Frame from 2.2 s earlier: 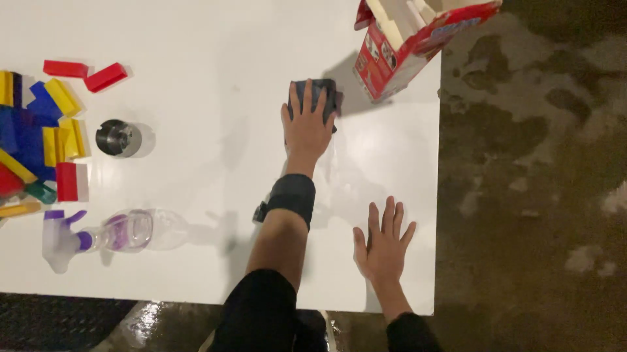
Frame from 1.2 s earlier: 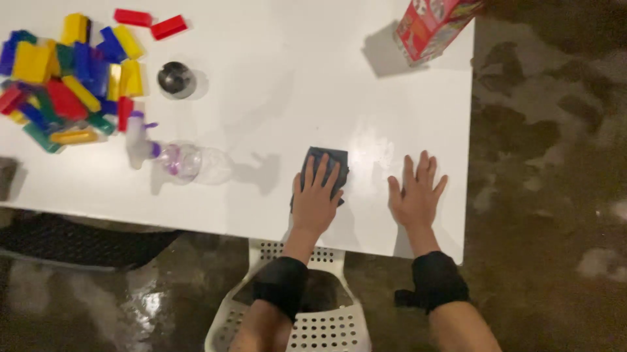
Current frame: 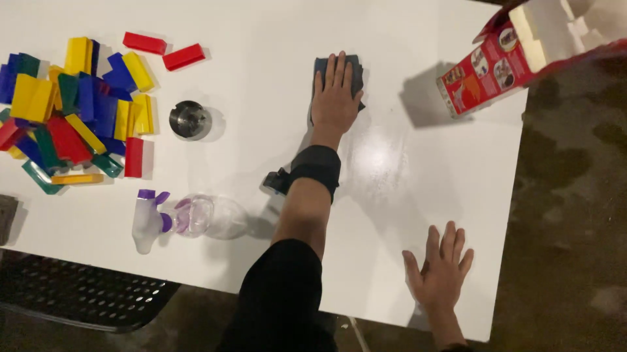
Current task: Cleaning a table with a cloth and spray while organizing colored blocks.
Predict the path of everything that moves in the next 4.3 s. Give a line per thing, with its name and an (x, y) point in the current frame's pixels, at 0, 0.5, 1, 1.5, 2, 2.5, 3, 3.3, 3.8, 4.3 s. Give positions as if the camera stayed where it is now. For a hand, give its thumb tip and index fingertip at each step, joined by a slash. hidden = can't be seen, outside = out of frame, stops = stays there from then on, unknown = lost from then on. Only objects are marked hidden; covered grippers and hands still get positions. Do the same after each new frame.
dark blue-gray cloth: (338, 84) (313, 161) (281, 250) (290, 193) (296, 95) (333, 158) (348, 242) (351, 245) (352, 249) (318, 256)
red cardboard box: (514, 59) (514, 59) (514, 59) (514, 59) (514, 59) (514, 59) (514, 59) (514, 59) (511, 68) (442, 87)
left hand: (361, 92)/(348, 62) (334, 176)/(326, 146) (302, 267)/(295, 236) (312, 206)/(305, 176) (319, 99)/(309, 74) (355, 169)/(351, 143) (369, 253)/(365, 226) (370, 258)/(367, 230) (374, 264)/(371, 234) (333, 265)/(331, 242)
right hand: (405, 249)/(434, 225) (405, 252)/(434, 226) (407, 247)/(435, 219) (408, 252)/(436, 226) (405, 250)/(432, 225) (408, 250)/(433, 226) (423, 234)/(444, 217) (474, 146)/(535, 120) (480, 109)/(550, 76) (411, 133)/(471, 87)

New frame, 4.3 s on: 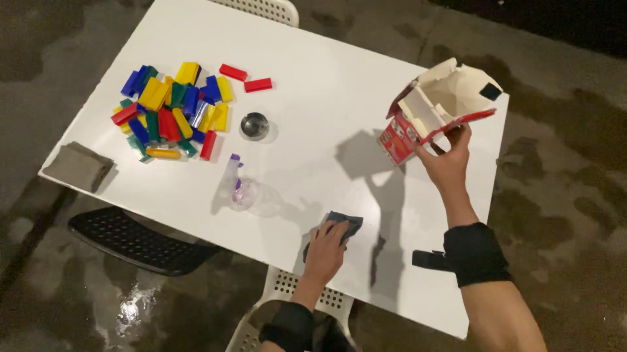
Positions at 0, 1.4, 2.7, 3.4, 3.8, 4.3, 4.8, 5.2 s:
dark blue-gray cloth: (335, 234) (362, 249) (395, 128) (393, 259) (392, 257) (421, 149) (421, 127) (426, 189)
red cardboard box: (436, 113) (307, 91) stops
left hand: (346, 243)/(347, 224) (378, 265)/(372, 240) (408, 141)/(408, 122) (404, 285)/(410, 260) (408, 279)/(411, 252) (436, 162)/(437, 139) (433, 137)/(434, 120) (440, 207)/(444, 186)
right hand: (414, 143)/(455, 115) (433, 226)/(449, 215) (436, 244)/(460, 231) (453, 241)/(472, 228) (450, 249)/(472, 239) (444, 250)/(466, 242) (439, 247)/(461, 240) (451, 240)/(471, 231)

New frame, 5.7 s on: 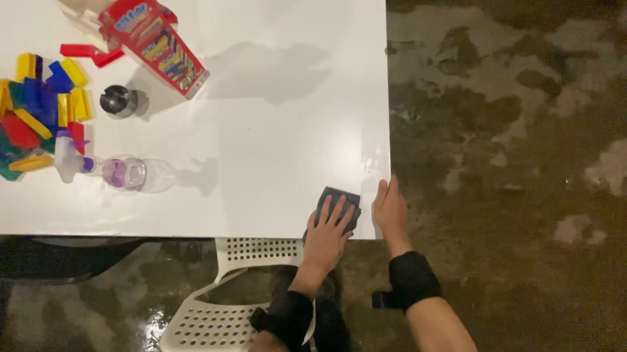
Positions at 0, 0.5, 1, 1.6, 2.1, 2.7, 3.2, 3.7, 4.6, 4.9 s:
dark blue-gray cloth: (335, 213) (337, 166) (354, 79) (367, 96) (361, 202) (355, 225) (361, 166) (363, 85) (366, 164) (363, 224)
left hand: (350, 232)/(351, 206) (356, 180)/(352, 155) (372, 87)/(369, 64) (384, 109)/(386, 86) (379, 215)/(381, 191) (370, 238)/(365, 214) (377, 175)/(371, 150) (383, 90)/(376, 67) (383, 178)/(383, 151) (373, 244)/(379, 219)
right hand: (382, 182)/(392, 173) (378, 192)/(384, 184) (376, 205)/(385, 197) (382, 197)/(389, 191) (409, 210)/(408, 201) (393, 207)/(391, 199) (386, 194)/(381, 189) (392, 216)/(383, 215) (406, 204)/(396, 198) (416, 213)/(406, 207)

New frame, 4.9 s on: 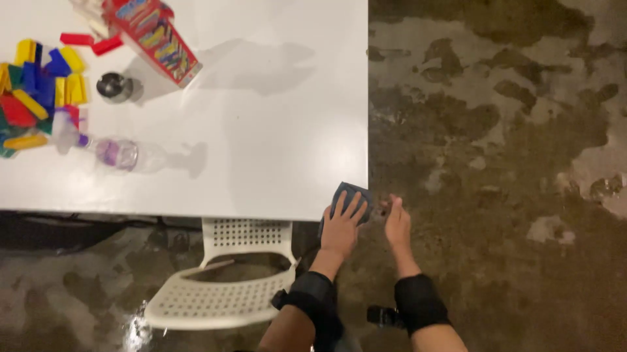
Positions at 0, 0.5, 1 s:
dark blue-gray cloth: (347, 207) (317, 185) (313, 160)
left hand: (356, 227)/(363, 202) (294, 179)/(281, 168) (332, 178)/(332, 157)
right hand: (399, 199)/(391, 194) (387, 197)/(384, 190) (358, 197)/(378, 181)

